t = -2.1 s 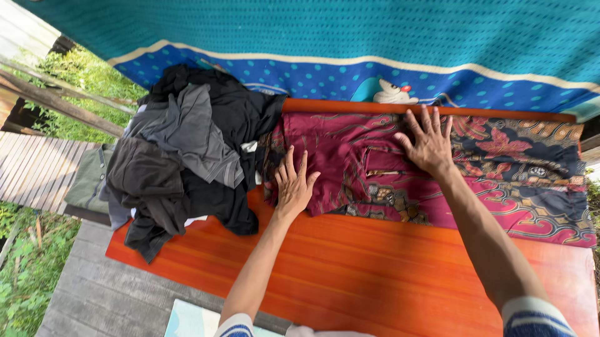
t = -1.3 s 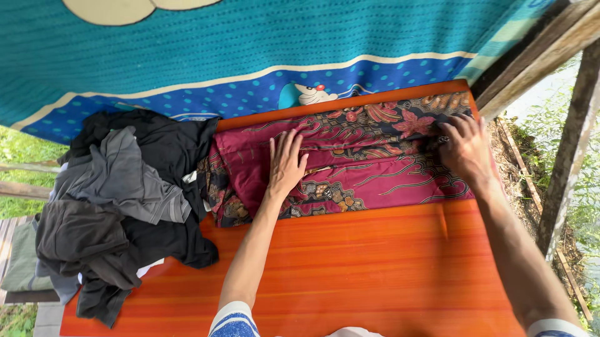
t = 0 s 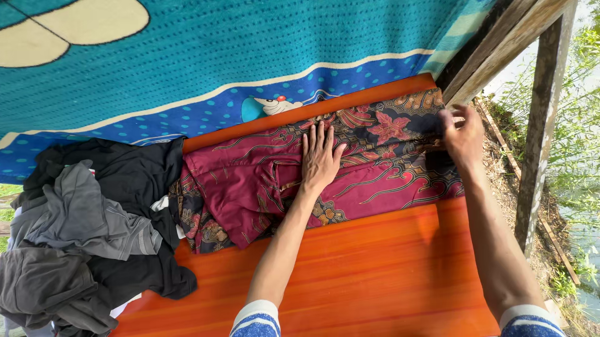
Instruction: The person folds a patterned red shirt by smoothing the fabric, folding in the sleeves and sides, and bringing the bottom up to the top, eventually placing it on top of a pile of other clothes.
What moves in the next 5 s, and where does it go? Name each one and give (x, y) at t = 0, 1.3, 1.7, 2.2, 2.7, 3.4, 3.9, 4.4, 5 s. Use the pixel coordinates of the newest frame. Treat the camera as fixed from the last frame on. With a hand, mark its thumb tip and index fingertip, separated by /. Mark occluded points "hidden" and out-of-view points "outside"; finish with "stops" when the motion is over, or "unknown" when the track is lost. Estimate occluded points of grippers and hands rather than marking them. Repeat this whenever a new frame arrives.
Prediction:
left hand: (343, 145)/(329, 125) (346, 145)/(330, 122) (342, 148)/(331, 123) (343, 144)/(333, 123) (323, 149)/(310, 128) (327, 145)/(309, 127) (324, 147)/(315, 127) (327, 147)/(319, 131) (328, 149)/(322, 134)
right hand: (444, 115)/(455, 108) (420, 126)/(436, 103) (340, 146)/(345, 120) (428, 124)/(442, 101) (325, 150)/(334, 123) (402, 122)/(422, 98) (348, 143)/(355, 119) (370, 134)/(387, 105) (401, 132)/(404, 116)

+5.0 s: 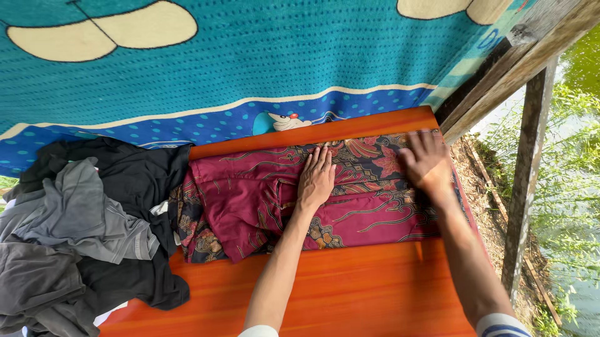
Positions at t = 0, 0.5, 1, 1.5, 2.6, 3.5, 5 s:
left hand: (333, 166)/(328, 151) (333, 169)/(328, 152) (333, 166)/(328, 151) (335, 171)/(327, 150) (339, 170)/(328, 151) (343, 177)/(326, 150) (345, 177)/(326, 149)
right hand: (404, 156)/(407, 141) (338, 168)/(344, 144) (423, 151)/(432, 132) (332, 171)/(335, 147) (360, 166)/(364, 145) (358, 165)/(362, 144) (365, 154)/(374, 129)

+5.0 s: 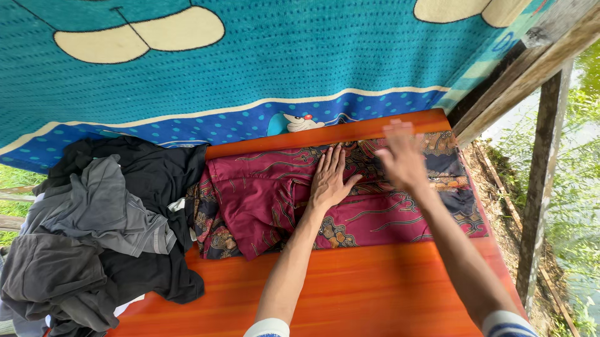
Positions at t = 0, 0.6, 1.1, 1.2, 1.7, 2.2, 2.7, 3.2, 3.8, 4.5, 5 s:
left hand: (359, 176)/(340, 148) (359, 176)/(340, 148) (355, 175)/(341, 147) (358, 176)/(340, 148) (352, 169)/(340, 148) stops
right hand: (380, 153)/(389, 128) (431, 148)/(448, 128) (344, 172)/(351, 144) (357, 171)/(359, 146) (408, 152)/(428, 126) (374, 160)/(379, 139) (402, 151)/(415, 129) (388, 156)/(392, 134) (339, 166)/(344, 140) (401, 147)/(414, 125) (380, 161)/(385, 140)

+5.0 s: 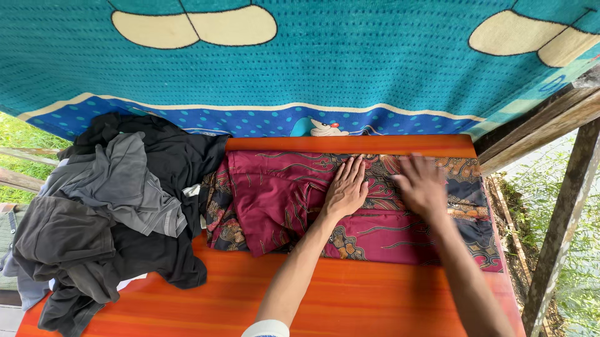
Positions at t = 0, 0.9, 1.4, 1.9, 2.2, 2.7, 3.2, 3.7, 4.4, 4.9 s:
left hand: (365, 183)/(361, 160) (362, 182)/(352, 160) (364, 181)/(352, 160) (362, 183)/(353, 160) (365, 182)/(354, 161) (362, 183)/(356, 159) (349, 174)/(341, 151) (287, 176)/(288, 159) (249, 153)/(226, 140) (234, 150)/(226, 147)
right hand: (398, 179)/(405, 160) (361, 178)/(367, 155) (444, 171)/(462, 152) (362, 178)/(362, 159) (435, 179)/(443, 160) (360, 174)/(365, 154) (395, 169)/(412, 149) (292, 179)/(295, 159) (295, 182)/(300, 160) (297, 182)/(301, 160)

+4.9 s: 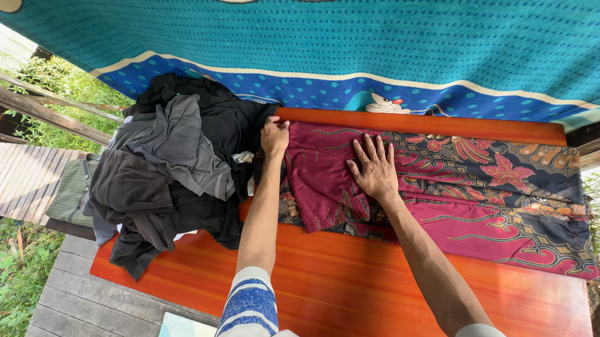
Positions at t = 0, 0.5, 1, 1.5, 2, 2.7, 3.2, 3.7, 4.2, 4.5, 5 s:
red patterned batik shirt: (411, 187) (410, 187) (414, 190) (413, 191) (414, 195) (410, 204) (417, 209) stops
left hand: (285, 123)/(277, 119) (325, 142)/(319, 129) (308, 128)/(283, 113) (351, 161)/(336, 139) (352, 166)/(336, 142) (349, 177)/(332, 153) (308, 160)/(281, 142) (354, 174)/(344, 144) (317, 144)/(289, 121) (377, 177)/(365, 148) (302, 144)/(274, 127)
right hand: (350, 162)/(357, 139) (351, 163)/(358, 139) (349, 163)/(358, 139) (350, 165)/(355, 141) (351, 167)/(357, 144) (358, 181)/(365, 157) stops

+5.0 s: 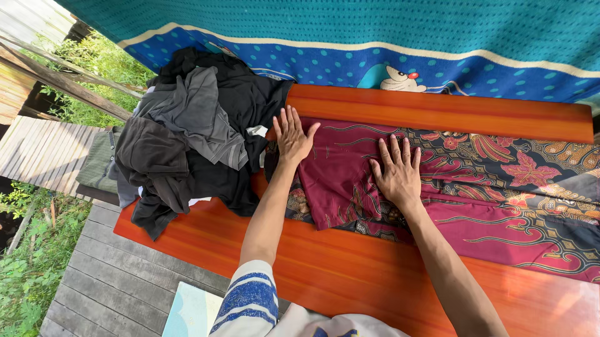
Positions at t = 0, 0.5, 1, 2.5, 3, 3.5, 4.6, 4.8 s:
left hand: (317, 123)/(291, 106) (366, 146)/(356, 119) (333, 126)/(310, 105) (350, 186)/(332, 155) (357, 178)/(341, 148) (383, 167)/(379, 152) (381, 156)/(382, 137) (382, 158)/(381, 137)
right hand: (372, 163)/(382, 139) (374, 160)/(385, 138) (374, 158)/(386, 134) (351, 187)/(353, 162) (358, 173)/(363, 148) (422, 173)/(427, 154) (397, 162)/(411, 136) (391, 159)/(400, 134)

